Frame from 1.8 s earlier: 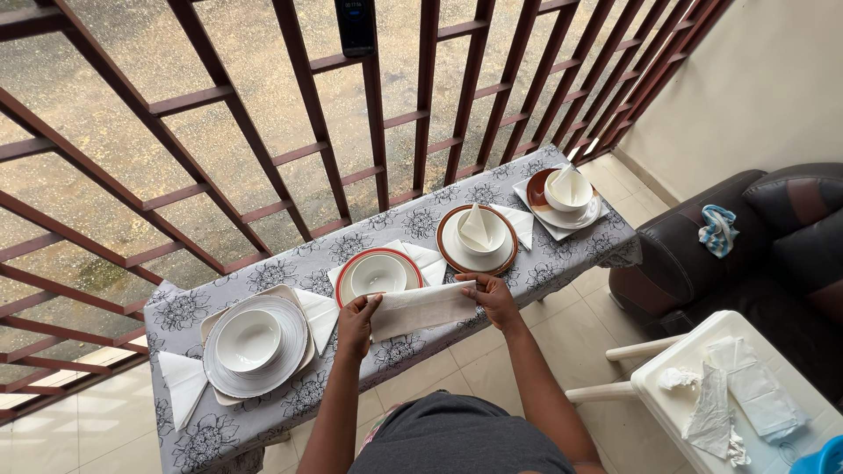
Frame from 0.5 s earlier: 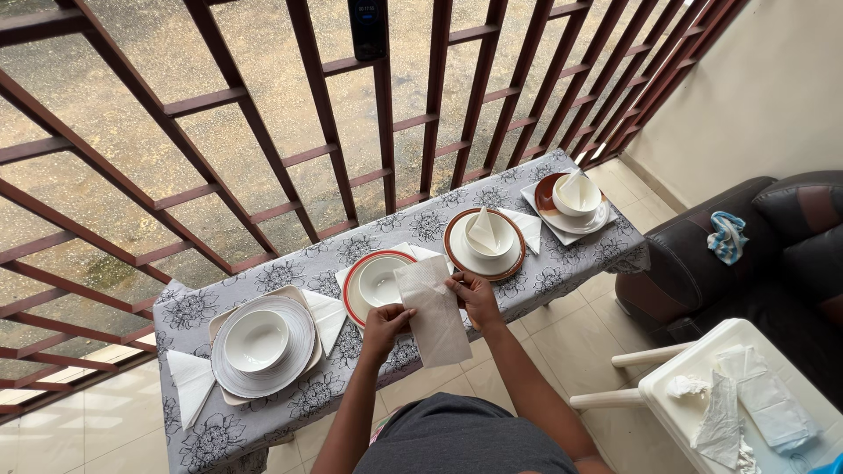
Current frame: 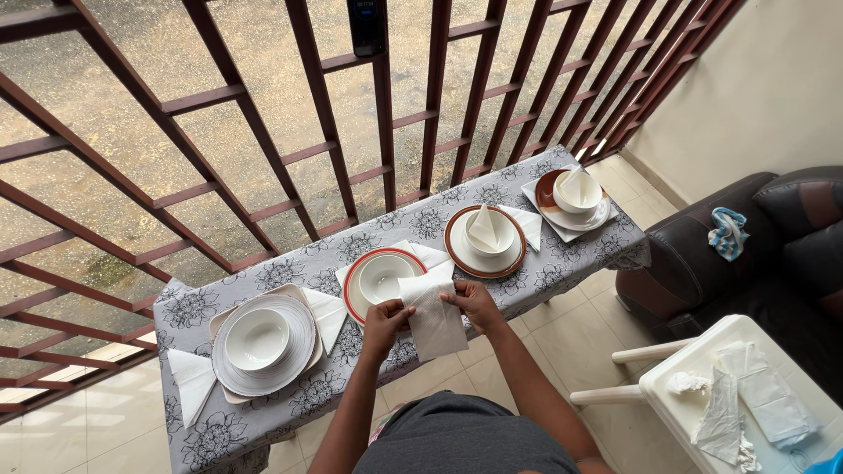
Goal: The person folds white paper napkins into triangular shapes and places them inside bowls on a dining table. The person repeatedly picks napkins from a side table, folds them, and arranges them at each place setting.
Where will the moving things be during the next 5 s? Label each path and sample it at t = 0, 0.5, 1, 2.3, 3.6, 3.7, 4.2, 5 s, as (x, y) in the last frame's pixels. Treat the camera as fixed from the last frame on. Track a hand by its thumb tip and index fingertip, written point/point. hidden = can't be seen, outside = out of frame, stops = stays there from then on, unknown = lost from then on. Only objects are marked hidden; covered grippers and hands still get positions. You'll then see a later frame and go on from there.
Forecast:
right hand: (443, 296)/(438, 292) (443, 301)/(435, 293) (448, 302)/(440, 297) (454, 308)/(440, 303) (454, 300)/(443, 269) (455, 290)/(440, 276) (441, 311)/(436, 296) (439, 317)/(435, 301)

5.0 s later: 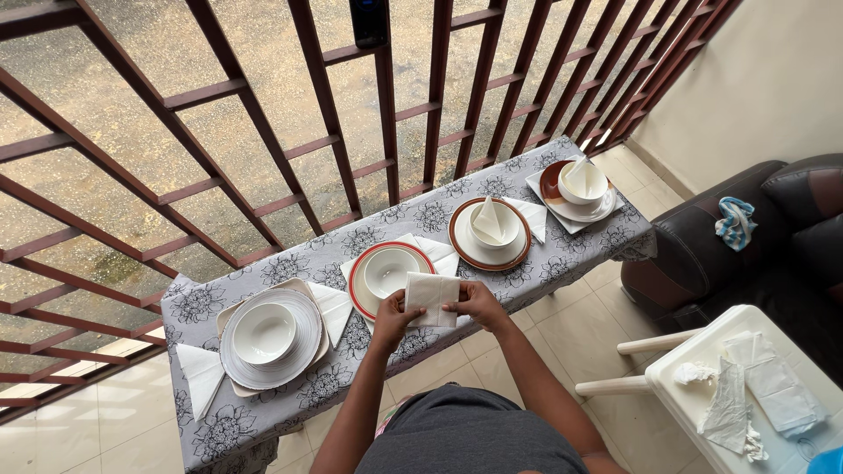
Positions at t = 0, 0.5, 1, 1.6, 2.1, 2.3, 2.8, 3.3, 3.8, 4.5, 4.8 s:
left hand: (424, 310)/(420, 293) (426, 311)/(422, 298) (426, 309)/(421, 299) (418, 305)/(421, 303) (416, 304)/(414, 295) (422, 311)/(419, 302) (417, 307)/(416, 298) (411, 305)/(412, 287) (412, 305)/(412, 292) (406, 295)/(408, 288) (416, 303)/(417, 297)
right hand: (444, 309)/(440, 293) (441, 304)/(440, 295) (439, 308)/(438, 300) (452, 287)/(445, 288) (445, 297)/(439, 299) (444, 298)/(439, 296) (444, 295)/(438, 290) (448, 299)/(438, 291) (449, 287)/(444, 280) (452, 286)/(444, 281) (445, 289)/(440, 282)

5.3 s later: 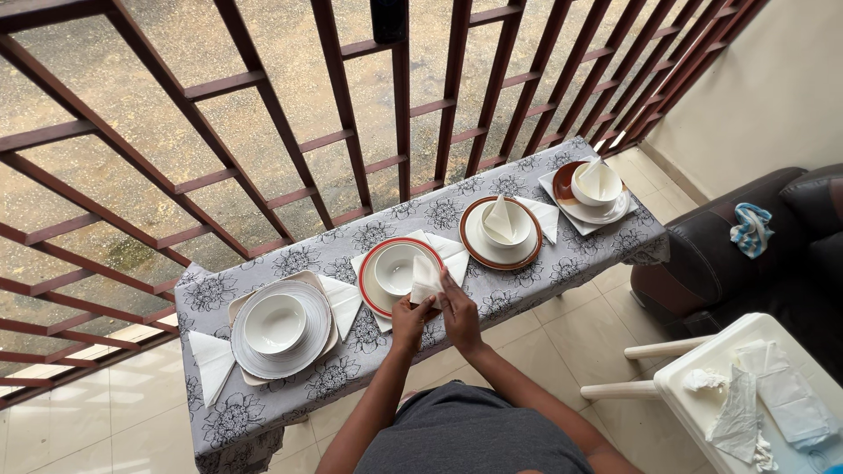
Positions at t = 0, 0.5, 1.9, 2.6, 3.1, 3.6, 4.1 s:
white paper napkin: (425, 279) (429, 276) (421, 282) (412, 284) (414, 289) (388, 292) (377, 287)
left hand: (432, 297)/(433, 291) (415, 287)/(430, 292) (427, 294)/(429, 294) (430, 291)/(432, 288) (413, 280)/(412, 277) (385, 273)/(386, 275) (377, 290)/(376, 287)
right hand: (441, 293)/(442, 270) (437, 299)/(430, 275) (442, 298)/(437, 306) (437, 301)/(434, 313) (436, 303)/(434, 310) (413, 304)/(410, 312) (406, 303)/(400, 311)

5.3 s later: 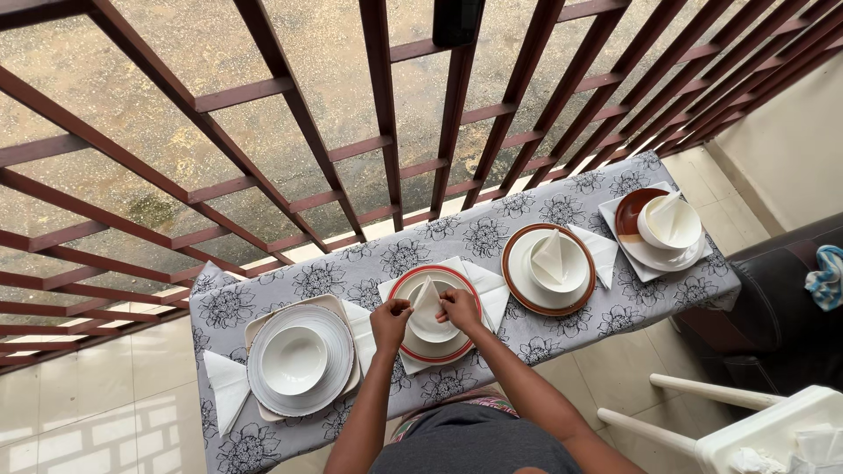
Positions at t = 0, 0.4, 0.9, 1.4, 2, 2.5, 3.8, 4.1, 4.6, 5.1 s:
white paper napkin: hidden hidden hidden hidden hidden (789, 448) (789, 448) (789, 448) (790, 439) (765, 427)
left hand: (411, 308)/(407, 302) (411, 310)/(407, 303) (415, 317)/(411, 309) (455, 340)/(454, 333) (582, 419)/(581, 410) outside/(655, 465) (752, 454)/(750, 446) (759, 446)/(757, 437) (753, 441)/(750, 433) (753, 444)/(748, 436)
right hand: (439, 298)/(435, 299) (440, 297)/(435, 298) (452, 304)/(452, 292) (502, 346)/(504, 332) (628, 444)/(631, 429) outside (793, 464)/(812, 458) (780, 454)/(804, 447) (790, 446)/(810, 441) (784, 447)/(817, 443)

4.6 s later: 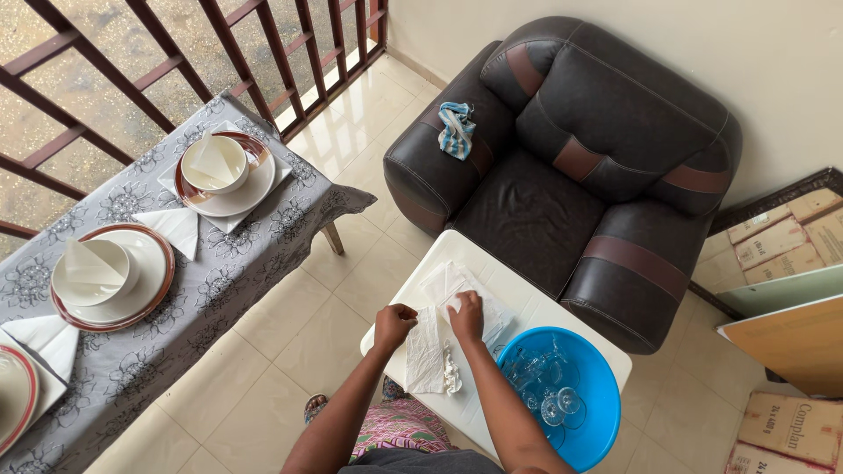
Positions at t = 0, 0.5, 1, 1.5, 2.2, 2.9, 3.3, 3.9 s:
white paper napkin: (468, 292) (456, 292) (457, 293) (458, 293) (463, 309) (413, 325) (388, 336) (288, 380)
left hand: (414, 322)/(413, 316) (417, 324)/(414, 318) (418, 327)/(414, 321) (418, 336)/(410, 327) (423, 320)/(410, 323) (354, 313)/(399, 313) (344, 336)/(367, 330) (197, 414)/(231, 382)
right hand: (446, 306)/(455, 293) (453, 306)/(468, 289) (457, 305)/(465, 302) (457, 311)/(466, 309) (464, 310)/(470, 309) (379, 391)/(382, 350) (343, 426)/(345, 379) (333, 396)/(337, 377)

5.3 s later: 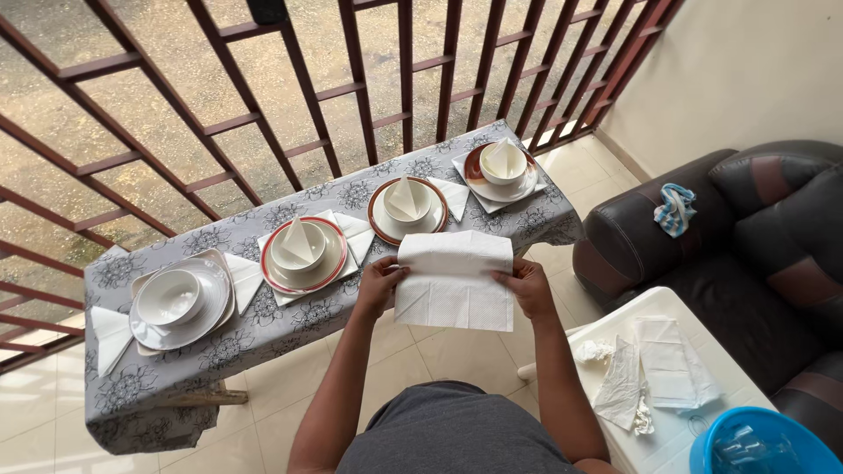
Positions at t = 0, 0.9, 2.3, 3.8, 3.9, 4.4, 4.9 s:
white paper napkin: (454, 279) (460, 285) (441, 319) (451, 321) (447, 323) (445, 320) (434, 321)
left hand: (408, 269)/(409, 263) (399, 245)/(414, 257) (390, 276)/(405, 261) (397, 287)/(409, 286) (395, 291)/(405, 281) (393, 284)/(405, 283) (387, 285)/(396, 275)
right hand: (494, 275)/(492, 263) (506, 279)/(498, 271) (493, 322)/(487, 312) (497, 310)/(494, 305) (493, 314)/(489, 308) (488, 316)/(484, 308) (480, 318)/(470, 313)

